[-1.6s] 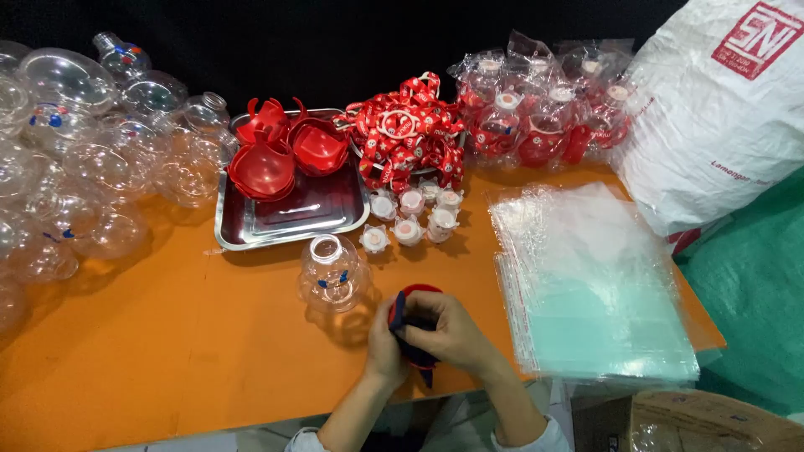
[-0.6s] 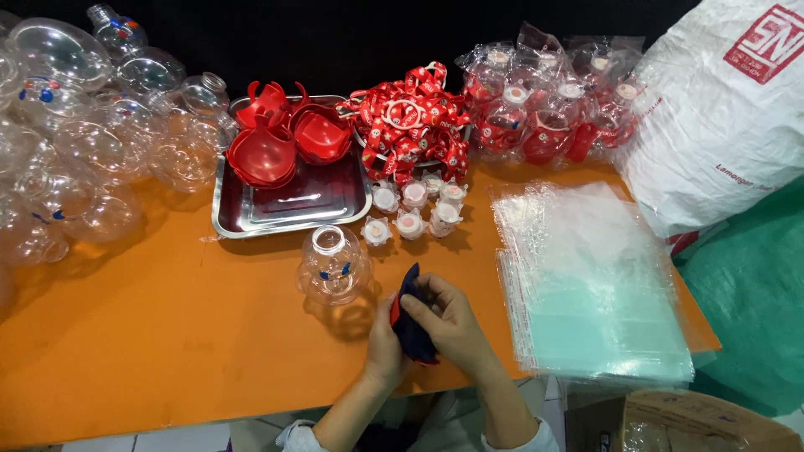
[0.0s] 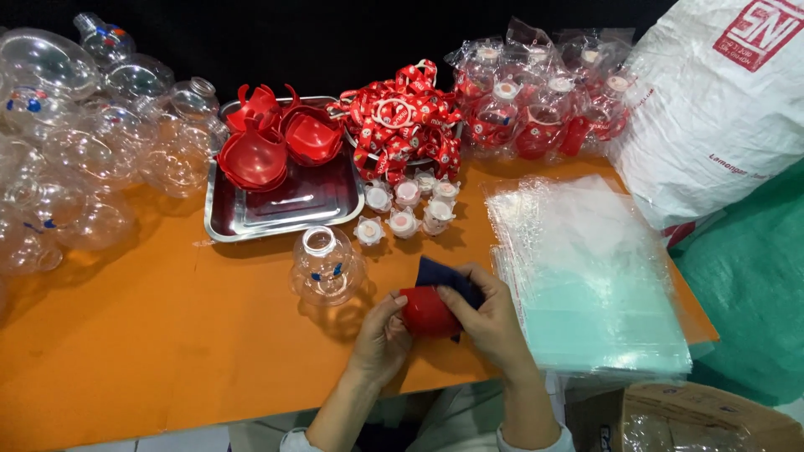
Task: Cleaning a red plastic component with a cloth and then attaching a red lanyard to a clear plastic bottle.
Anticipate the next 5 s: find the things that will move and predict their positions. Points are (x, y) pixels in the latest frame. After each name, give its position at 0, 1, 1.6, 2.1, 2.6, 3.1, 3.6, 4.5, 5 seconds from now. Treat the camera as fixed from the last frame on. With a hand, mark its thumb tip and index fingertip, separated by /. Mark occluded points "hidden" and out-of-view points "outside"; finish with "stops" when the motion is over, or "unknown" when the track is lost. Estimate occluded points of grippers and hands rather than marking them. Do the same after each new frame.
red plastic shell with prongs: (427, 311) (417, 313) (432, 309) (429, 301) (421, 313) (410, 305) (384, 284) (398, 315) (393, 331)
dark blue cloth: (450, 284) (426, 273) (443, 273) (454, 269) (442, 283) (488, 268) (404, 291) (476, 278) (392, 341)
left hand: (405, 299)/(408, 298) (406, 298)/(425, 294) (405, 304)/(429, 295) (413, 304)/(416, 285) (390, 300)/(399, 313) (390, 292)/(400, 289) (366, 285)/(398, 283) (369, 291)/(389, 296) (376, 291)/(399, 293)
right hand: (441, 289)/(441, 287) (436, 293)/(431, 259) (459, 283)/(446, 261) (465, 276)/(451, 287) (457, 277)/(443, 295) (531, 266)/(503, 255) (400, 321)/(395, 303) (496, 278)/(498, 266) (393, 340)/(393, 330)

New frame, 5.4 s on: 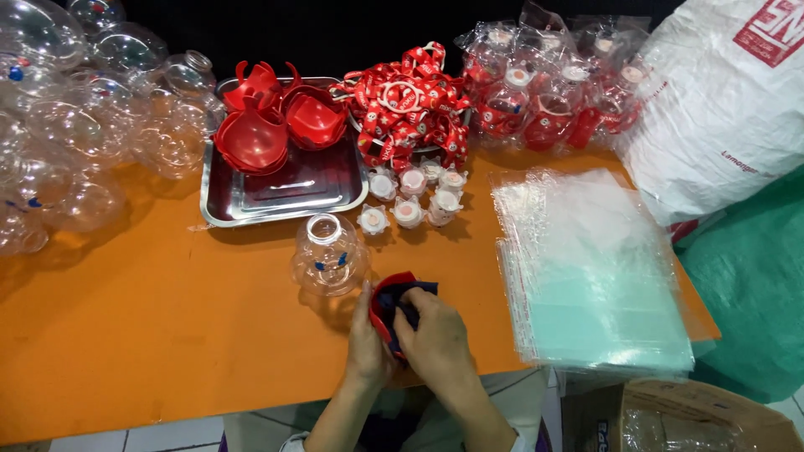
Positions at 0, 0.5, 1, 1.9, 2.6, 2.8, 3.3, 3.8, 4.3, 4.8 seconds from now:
red plastic shell with prongs: (391, 311) (388, 308) (409, 291) (417, 300) (429, 307) (433, 310) (443, 336) (444, 318) (419, 336) (414, 332)
dark blue cloth: (401, 306) (400, 292) (401, 317) (443, 290) (422, 293) (439, 276) (451, 293) (478, 309) (413, 351) (410, 344)
left hand: (365, 284)/(397, 281) (363, 285)/(394, 277) (377, 287)/(415, 277) (398, 292)/(411, 279) (362, 311)/(417, 287) (405, 348)/(454, 298) (439, 392)/(481, 333) (423, 336)/(397, 293) (382, 310)/(419, 293) (378, 304)/(413, 286)
right hand: (397, 311)/(399, 302) (403, 306)/(397, 296) (379, 336)/(385, 303) (443, 301)/(430, 266) (401, 343)/(395, 295) (445, 287)/(435, 260) (453, 318)/(439, 281) (479, 310)/(462, 310) (413, 350)/(391, 331) (404, 344)/(395, 341)

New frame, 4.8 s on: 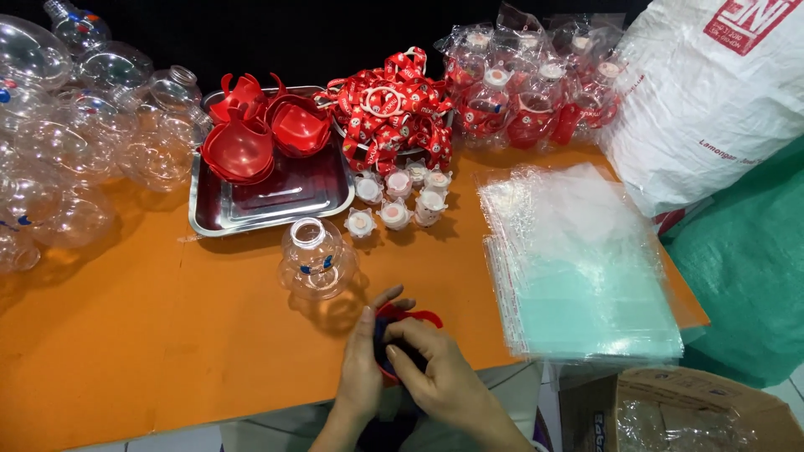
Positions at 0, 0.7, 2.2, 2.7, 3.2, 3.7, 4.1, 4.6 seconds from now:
red plastic shell with prongs: (402, 336) (416, 329) (393, 286) (399, 308) (413, 333) (388, 314) (383, 326) (397, 322)
dark blue cloth: (396, 348) (461, 291) (402, 318) (438, 306) (435, 303) (472, 291) (414, 296) (428, 334)
left hand: (365, 309)/(400, 291) (395, 324)/(417, 316) (365, 302)/(386, 287) (359, 309)/(382, 291) (384, 312)/(403, 304) (346, 306)/(368, 285) (348, 308)/(380, 303) (361, 306)/(381, 287)
right hand: (389, 348)/(381, 345) (444, 293)/(449, 292) (384, 371)/(387, 323) (440, 318)/(436, 280) (443, 305)/(425, 320) (497, 335)/(514, 302) (431, 339)/(422, 287) (449, 311)/(429, 331)

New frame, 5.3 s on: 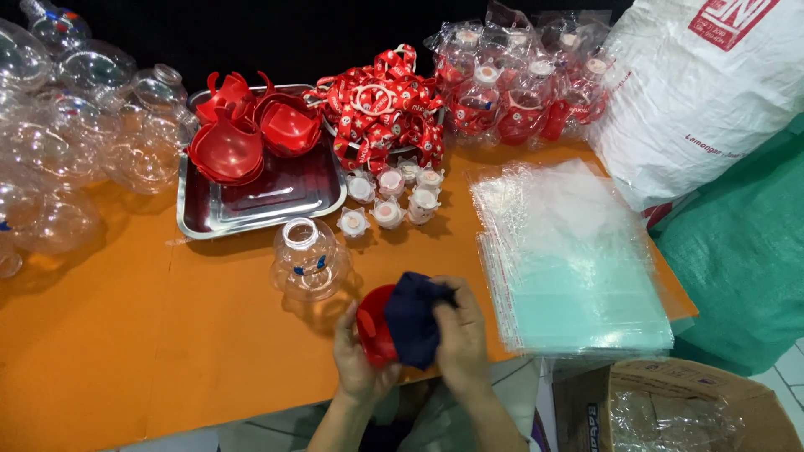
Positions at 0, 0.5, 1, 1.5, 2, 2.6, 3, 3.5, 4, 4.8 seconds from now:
red plastic shell with prongs: (381, 325) (371, 318) (378, 314) (381, 316) (359, 333) (375, 316) (374, 312) (367, 338) (366, 331) (406, 302)
dark blue cloth: (416, 319) (365, 341) (353, 335) (341, 346) (365, 316) (358, 368) (357, 363) (373, 309) (370, 316) (450, 293)
left hand: (354, 303)/(392, 292) (334, 303)/(403, 299) (339, 310)/(405, 291) (357, 333)/(360, 296) (333, 306)/(381, 291) (345, 303)/(399, 296) (342, 301)/(396, 294) (342, 306)/(383, 287) (338, 306)/(378, 291) (373, 302)/(395, 277)
right hand: (437, 302)/(428, 286) (379, 356)/(363, 340) (361, 344)/(346, 295) (352, 349)/(338, 328) (379, 315)/(380, 299) (365, 392)/(359, 362) (364, 375)/(354, 358) (392, 326)/(377, 292) (386, 316)/(381, 300) (430, 306)/(431, 294)

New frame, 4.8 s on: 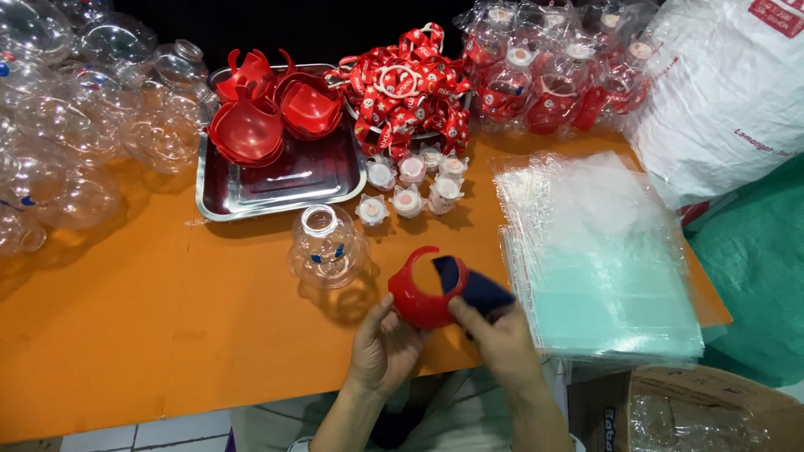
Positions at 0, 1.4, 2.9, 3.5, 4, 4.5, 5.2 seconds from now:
red plastic shell with prongs: (426, 296) (422, 310) (437, 331) (433, 289) (408, 303) (413, 312) (422, 326)
dark blue cloth: (472, 289) (437, 275) (466, 281) (406, 304) (418, 299) (416, 294) (421, 302)
left hand: (392, 295)/(416, 269) (408, 310)/(396, 340) (400, 300)/(430, 295) (397, 300)/(418, 279) (398, 304)/(426, 280) (378, 310)/(401, 331) (398, 305)/(417, 310)
right hand: (451, 302)/(452, 289) (436, 264)/(426, 244) (450, 271)/(451, 305) (385, 350)/(391, 294) (416, 319)/(412, 278) (414, 303)/(411, 266) (422, 286)/(421, 298)

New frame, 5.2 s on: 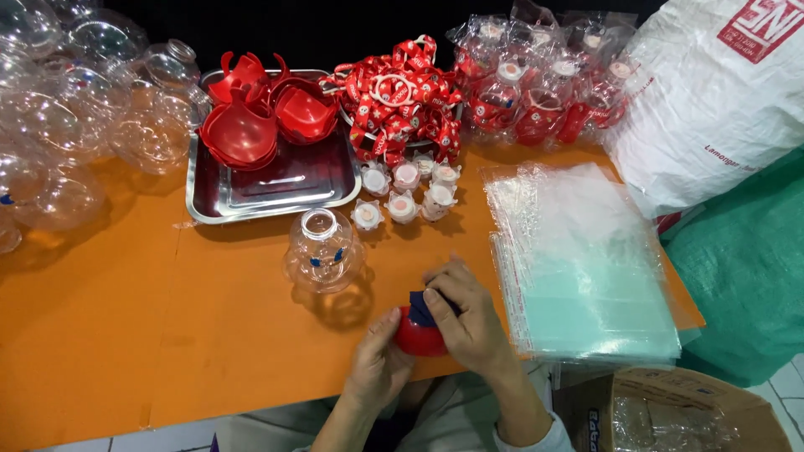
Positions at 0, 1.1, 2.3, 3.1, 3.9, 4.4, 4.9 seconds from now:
red plastic shell with prongs: (422, 331) (411, 306) (416, 306) (437, 329) (420, 316) (410, 309) (410, 307)
dark blue cloth: (425, 308) (426, 309) (424, 303) (448, 269) (421, 288) (450, 298) (447, 301)
left hand: (398, 311)/(418, 316) (385, 299)/(412, 286) (395, 311)/(421, 292) (398, 310)/(435, 309) (383, 312)/(411, 291) (377, 299)/(416, 280) (383, 297)/(415, 285)
right hand: (427, 292)/(424, 303) (417, 322)/(429, 278) (427, 318)/(427, 280) (438, 262)/(444, 291) (404, 322)/(400, 287) (450, 319)/(457, 273) (455, 313)/(443, 287)

